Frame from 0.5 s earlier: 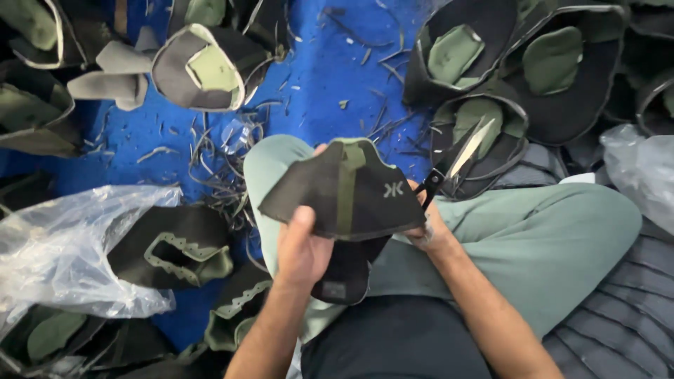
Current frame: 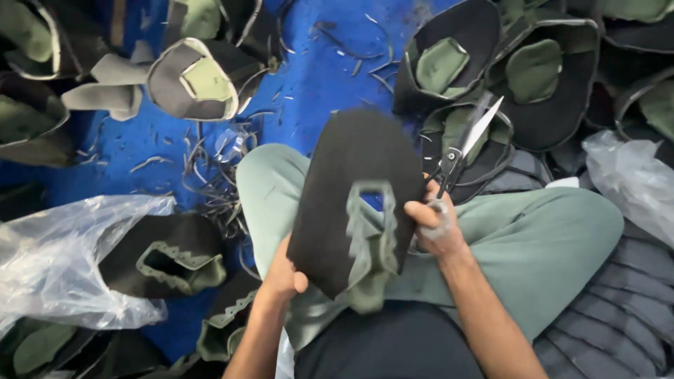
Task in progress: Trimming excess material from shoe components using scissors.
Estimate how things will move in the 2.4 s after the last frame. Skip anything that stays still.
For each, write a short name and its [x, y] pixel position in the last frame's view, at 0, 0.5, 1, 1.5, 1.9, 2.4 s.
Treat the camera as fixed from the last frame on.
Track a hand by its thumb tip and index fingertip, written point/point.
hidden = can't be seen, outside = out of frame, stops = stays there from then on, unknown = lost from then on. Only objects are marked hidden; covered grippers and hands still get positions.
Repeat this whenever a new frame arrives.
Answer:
black and green shoe upper: [356, 205] [364, 203] [361, 182] [406, 214] [390, 217] [359, 195]
black-handled scissors: [454, 160] [458, 173] [438, 191] [479, 171] [455, 171] [449, 171]
left hand: [299, 282]/[320, 211] [316, 219]/[320, 202] [338, 220]/[333, 193] [349, 175]/[360, 151] [366, 207]/[369, 193] [327, 190]/[325, 184]
right hand: [407, 207]/[401, 173] [411, 214]/[411, 186] [407, 227]/[420, 201] [453, 227]/[428, 205] [436, 209]/[421, 184] [422, 196]/[421, 201]

